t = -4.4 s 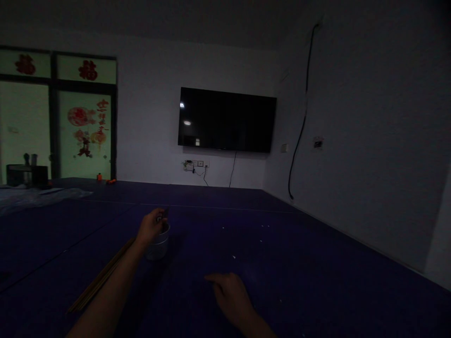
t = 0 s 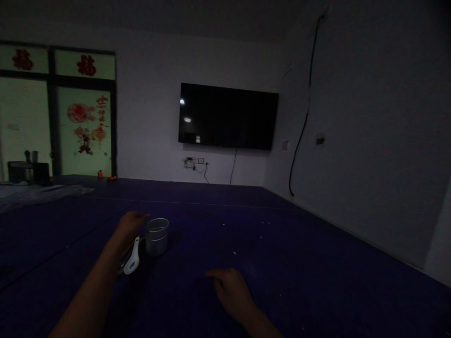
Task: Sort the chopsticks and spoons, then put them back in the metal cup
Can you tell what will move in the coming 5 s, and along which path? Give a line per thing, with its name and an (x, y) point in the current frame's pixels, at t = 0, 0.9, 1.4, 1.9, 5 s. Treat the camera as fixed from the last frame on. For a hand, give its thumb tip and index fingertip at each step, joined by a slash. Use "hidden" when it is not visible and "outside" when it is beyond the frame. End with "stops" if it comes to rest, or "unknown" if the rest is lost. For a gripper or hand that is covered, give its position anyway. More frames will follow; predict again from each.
bundle of wooden chopsticks: hidden hidden (104, 269) (104, 269) (115, 253)
left hand: (148, 217)/(145, 223) (149, 221)/(152, 223) (149, 242)/(148, 241) (138, 256)/(142, 248) (121, 251)/(120, 253)
right hand: (217, 281)/(202, 276) (218, 280)/(203, 275) (231, 256)/(227, 247) (227, 258)/(223, 249) (228, 261)/(222, 255)

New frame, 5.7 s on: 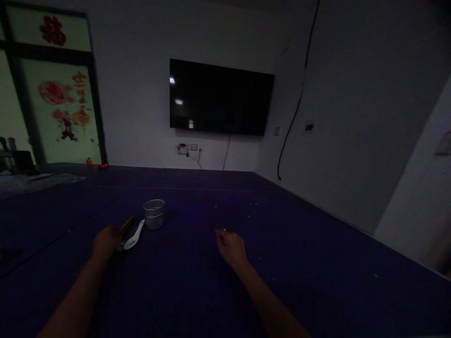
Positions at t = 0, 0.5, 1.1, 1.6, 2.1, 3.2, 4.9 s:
bundle of wooden chopsticks: (113, 238) (110, 241) (109, 242) (109, 240) hidden (199, 225) (196, 245)
right hand: (219, 236)/(214, 232) (219, 236)/(214, 232) (218, 237)/(214, 232) (218, 237)/(213, 232) (217, 237)/(213, 233) (203, 248)/(195, 249) (197, 254)/(198, 263)

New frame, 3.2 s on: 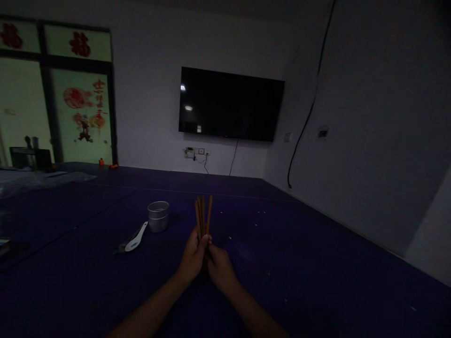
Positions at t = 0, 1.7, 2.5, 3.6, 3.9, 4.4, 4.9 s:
bundle of wooden chopsticks: (204, 230) (200, 252) (200, 256) (196, 258) (197, 257) (193, 257) (197, 258)
right hand: (206, 256)/(198, 256) (200, 262)/(201, 272) (202, 271)/(197, 268) (207, 261)/(204, 256) (203, 266)/(196, 252) (202, 270)/(191, 253) (205, 264)/(191, 260)

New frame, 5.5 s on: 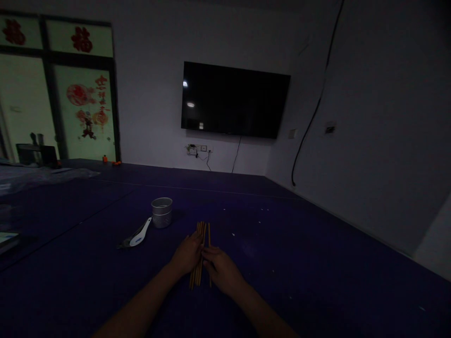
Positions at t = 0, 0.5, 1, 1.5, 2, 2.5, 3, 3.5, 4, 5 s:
right hand: (204, 263)/(194, 258) (206, 261)/(196, 246) (203, 262)/(194, 247) (202, 262)/(193, 247) (203, 264)/(195, 249) (203, 265)/(196, 250) (203, 264)/(196, 250) (200, 265)/(197, 248) stops

